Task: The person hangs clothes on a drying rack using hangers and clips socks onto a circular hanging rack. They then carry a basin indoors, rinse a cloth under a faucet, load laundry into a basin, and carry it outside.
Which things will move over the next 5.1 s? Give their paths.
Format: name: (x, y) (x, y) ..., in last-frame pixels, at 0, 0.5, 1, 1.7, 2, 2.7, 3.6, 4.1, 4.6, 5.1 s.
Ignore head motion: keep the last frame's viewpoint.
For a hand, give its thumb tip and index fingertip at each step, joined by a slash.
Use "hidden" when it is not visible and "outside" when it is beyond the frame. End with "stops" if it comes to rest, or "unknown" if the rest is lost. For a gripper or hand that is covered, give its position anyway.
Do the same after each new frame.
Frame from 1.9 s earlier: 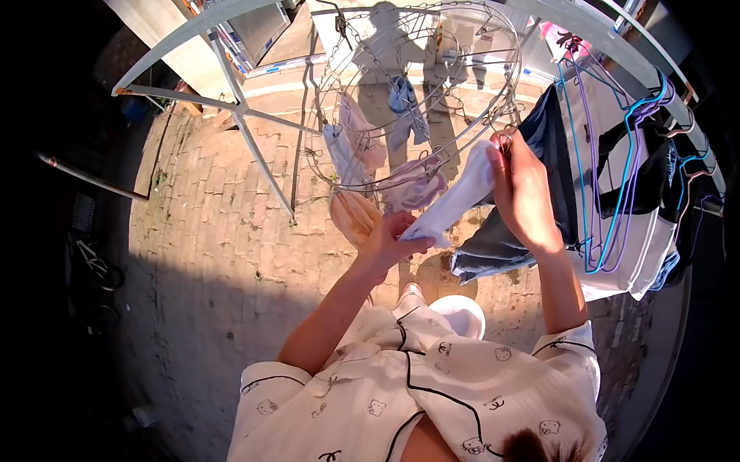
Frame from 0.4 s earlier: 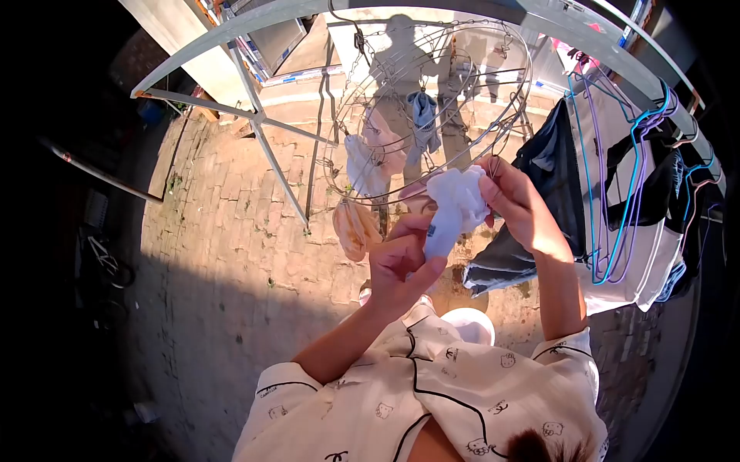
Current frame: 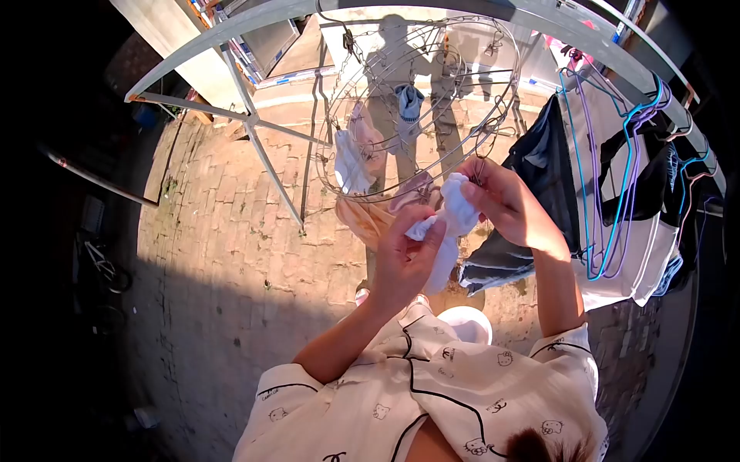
white sock: (449, 222) (438, 221) (461, 216) (475, 213) (488, 207) (450, 212) (404, 271) (404, 271) (402, 268) (426, 293)
left hand: (445, 231)/(438, 214) (420, 243)/(414, 223) (456, 234)/(451, 201) (474, 213)/(477, 200) (488, 202)/(492, 191) (451, 210)/(447, 201) (404, 268)/(400, 253) (327, 334)/(323, 331) (354, 339)/(351, 337) (378, 337)/(378, 337)
right hand: (466, 185)/(458, 186) (445, 199)/(440, 189) (465, 204)/(462, 198) (484, 175)/(498, 180) (489, 179)/(487, 174) (480, 174)/(478, 167) (512, 173)/(512, 156) (398, 293)/(401, 292) (407, 273)/(412, 271) (437, 298)/(441, 295)

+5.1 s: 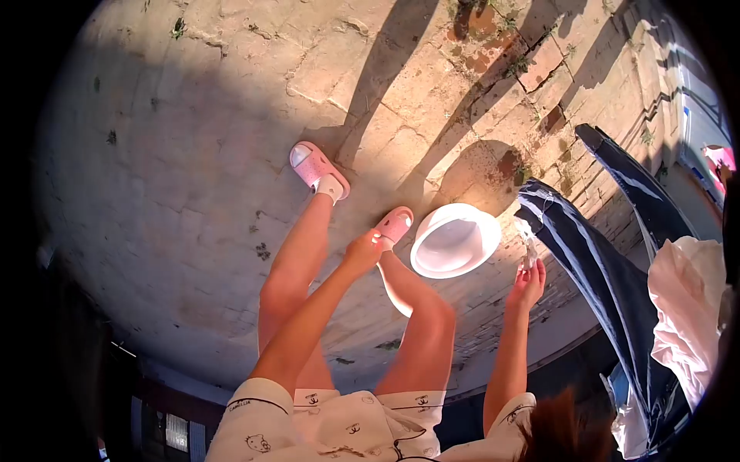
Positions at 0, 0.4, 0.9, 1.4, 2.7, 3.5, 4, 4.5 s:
white sock: (526, 240) (499, 317) (519, 341) (510, 332) hidden hidden hidden hidden
left hand: (383, 241)/(379, 233) (441, 243)/(432, 229) (429, 249)/(413, 227) (427, 246)/(419, 239) unknown
right hand: (535, 264)/(539, 260) (510, 337)/(512, 330) (527, 366)/(528, 359) (521, 353)/(518, 341) unknown

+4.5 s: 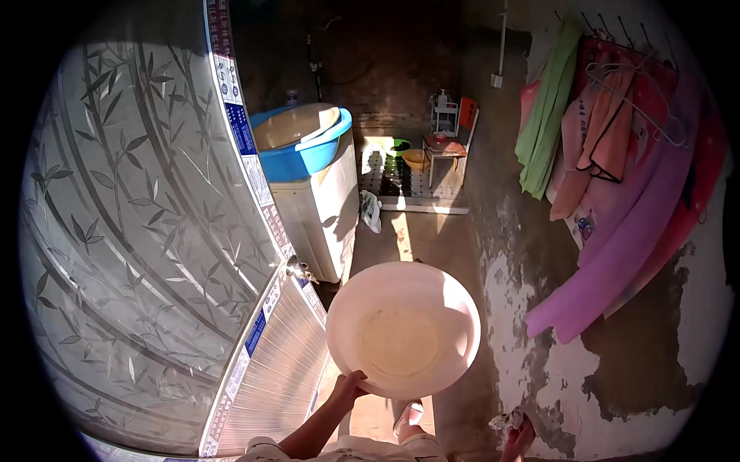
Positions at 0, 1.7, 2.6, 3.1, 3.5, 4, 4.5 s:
white sock: (506, 422) (408, 101) (356, 131) (339, 161) stops
pale pink plastic basin: (404, 330) (355, 76) hidden hidden hidden hidden hidden
left hand: (364, 371)/(369, 370) (364, 92)/(360, 93) (341, 147)/(342, 151) (323, 158)/(324, 163) (327, 164)/(328, 166) stops
right hand: (524, 420)/(526, 411) (409, 100)/(408, 101) (356, 129)/(357, 133) (341, 159)/(339, 162) stops

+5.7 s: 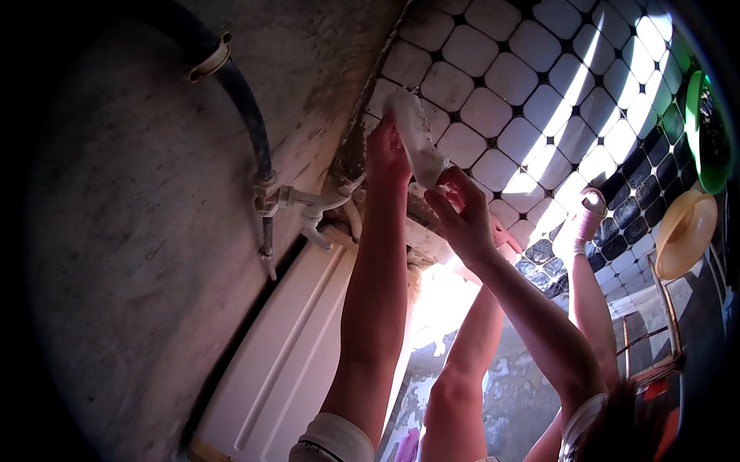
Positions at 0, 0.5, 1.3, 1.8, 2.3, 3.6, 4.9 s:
white sock: (414, 139) (406, 142) (390, 149) (395, 148) (394, 156) (359, 165) (361, 149)
green basin with dark laundry: (708, 129) (708, 129) (708, 129) (708, 129) (708, 129) (708, 129) (654, 150)
left hand: (388, 110)/(404, 106) (371, 130)/(374, 112) (361, 143)/(366, 125) (355, 124)/(381, 99) (361, 133)/(377, 120) (336, 168)/(348, 183) (367, 137)/(368, 133)
right hand: (430, 194)/(434, 187) (434, 173)/(436, 167) (410, 150)/(411, 144) (421, 199)/(422, 185) (420, 156)/(415, 149) (649, 168)/(644, 169) (630, 218)/(630, 215)

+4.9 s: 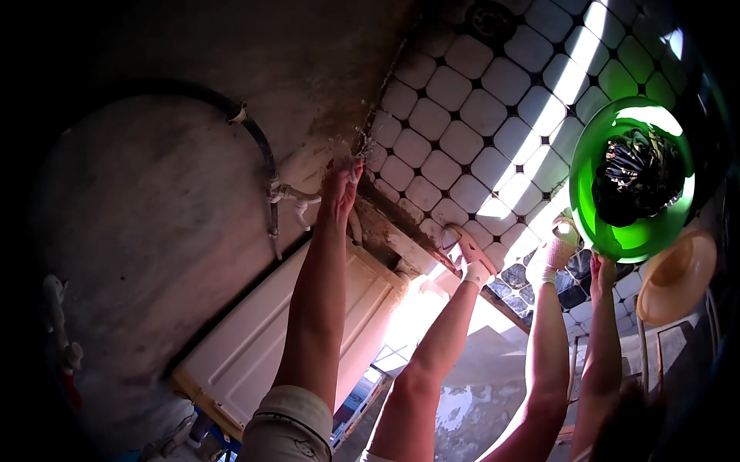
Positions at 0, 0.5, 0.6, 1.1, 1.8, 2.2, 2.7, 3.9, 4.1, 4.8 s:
white sock: (353, 165) (353, 170) (349, 171) (344, 174) (464, 150) (596, 168) (596, 168) (598, 169) hidden hidden
green basin with dark laundry: (632, 179) (633, 179) (631, 180) (632, 181) (633, 180) (632, 179) (632, 179) (635, 178) (650, 200) hidden
orange plastic basin: (676, 278) (676, 278) (676, 278) (676, 278) (676, 278) (676, 278) (685, 276) (416, 230) (415, 247) (408, 374)
left hand: (346, 157)/(348, 154) (356, 176)/(359, 164) (351, 174)/(351, 163) (349, 169)/(346, 158) (486, 151)/(488, 158) (559, 188)/(541, 160) (295, 221)/(297, 214) (422, 310)/(428, 305) (414, 346)/(420, 341) outside
right hand: (602, 250)/(605, 247) (600, 258)/(599, 255) (601, 258)/(600, 256) (606, 262)/(603, 259) (611, 266)/(606, 263) (629, 279)/(623, 277) (660, 293)/(655, 287) (617, 242)/(612, 239) (633, 277)/(637, 274) unknown

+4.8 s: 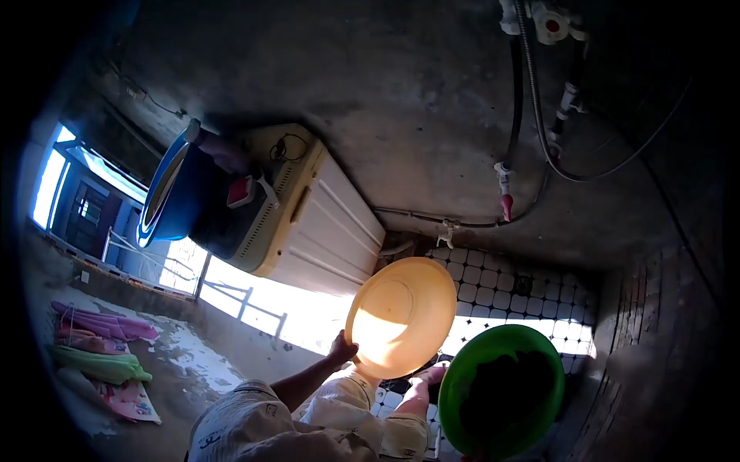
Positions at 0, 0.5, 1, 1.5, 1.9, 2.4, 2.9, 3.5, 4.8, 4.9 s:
white sock: hidden hidden (256, 388) (223, 364) (191, 321) (163, 292) (158, 262) (160, 227) (159, 214) (153, 218)
green basin with dark laundry: (502, 392) (389, 362) (263, 359) (217, 332) (185, 296) (161, 272) (159, 246) (161, 214) (156, 207) (151, 211)
orange plastic basin: (400, 318) (264, 346) (159, 179) (196, 171) (196, 171) (196, 171) hidden hidden hidden hidden
left hand: (356, 345)/(353, 337) (231, 385)/(237, 382) (100, 255)/(114, 252) (192, 390)/(193, 396) (240, 418)/(245, 423) (166, 327)/(168, 330) (166, 315)/(168, 320) (156, 263)/(157, 266) (155, 235)/(156, 236) (155, 237)/(156, 237)
right hand: (462, 416)/(465, 412) (337, 383)/(344, 374) (260, 400)/(261, 392) (206, 337)/(209, 332) (175, 293)/(179, 291) (153, 265)/(155, 264) (150, 241)/(151, 240) (154, 211)/(155, 211) (156, 200)/(157, 199) (152, 204)/(152, 204)

